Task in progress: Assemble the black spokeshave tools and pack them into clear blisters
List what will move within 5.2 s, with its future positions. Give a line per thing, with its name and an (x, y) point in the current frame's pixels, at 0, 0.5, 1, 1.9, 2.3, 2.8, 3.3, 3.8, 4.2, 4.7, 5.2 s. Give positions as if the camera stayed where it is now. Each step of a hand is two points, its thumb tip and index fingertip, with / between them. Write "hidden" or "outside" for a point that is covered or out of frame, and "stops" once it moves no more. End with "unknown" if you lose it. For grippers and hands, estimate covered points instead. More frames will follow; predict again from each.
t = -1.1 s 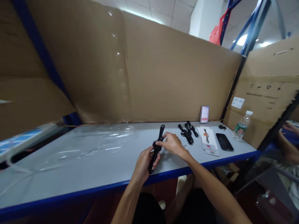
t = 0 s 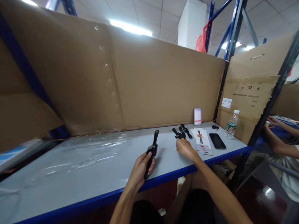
small silver screw: (177, 149) (172, 147) (150, 150) (150, 150) (151, 150) (150, 151) (149, 151) (150, 149) hidden hidden hidden
left hand: (155, 152)/(153, 156) (155, 150)/(153, 155) (155, 150)/(154, 154) (158, 153)/(155, 149) (158, 152)/(154, 145) (158, 152)/(155, 149) stops
right hand: (180, 148)/(177, 148) (173, 147)/(170, 147) (150, 148)/(148, 149) (152, 147)/(149, 147) (154, 146)/(150, 147) (150, 146)/(149, 147) (151, 146)/(153, 148) (151, 144)/(153, 147) (149, 145)/(153, 149) stops

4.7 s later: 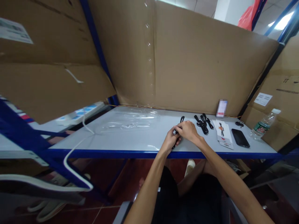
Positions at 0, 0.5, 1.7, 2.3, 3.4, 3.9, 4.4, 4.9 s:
right hand: (176, 126)/(177, 130) (176, 126)/(178, 130) (182, 130)/(182, 133) (182, 130)/(183, 134) (183, 130)/(184, 134) (186, 128)/(186, 131) (180, 128)/(180, 131) (183, 129)/(181, 129)

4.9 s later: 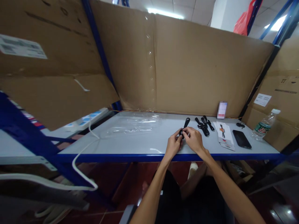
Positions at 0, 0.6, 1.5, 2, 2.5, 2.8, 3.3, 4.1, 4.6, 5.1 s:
black spokeshave: (182, 133) (183, 132) (182, 132) (182, 134) (182, 135) (182, 135) (182, 135) (178, 131) (197, 129) (197, 129)
left hand: (183, 134)/(183, 128) (182, 135)/(183, 128) (181, 136)/(183, 129) (181, 137)/(182, 131) (182, 137)/(183, 133) stops

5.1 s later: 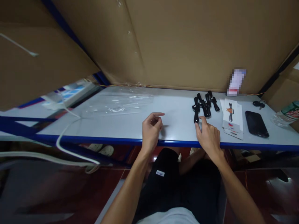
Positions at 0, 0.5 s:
left hand: (163, 123)/(165, 115) (154, 121)/(158, 120)
right hand: (197, 124)/(199, 119) (199, 124)/(198, 129)

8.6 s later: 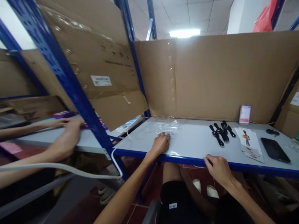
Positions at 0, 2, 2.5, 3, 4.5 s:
clear plastic blister: (160, 135) (175, 136) (175, 136) (175, 136) (190, 145)

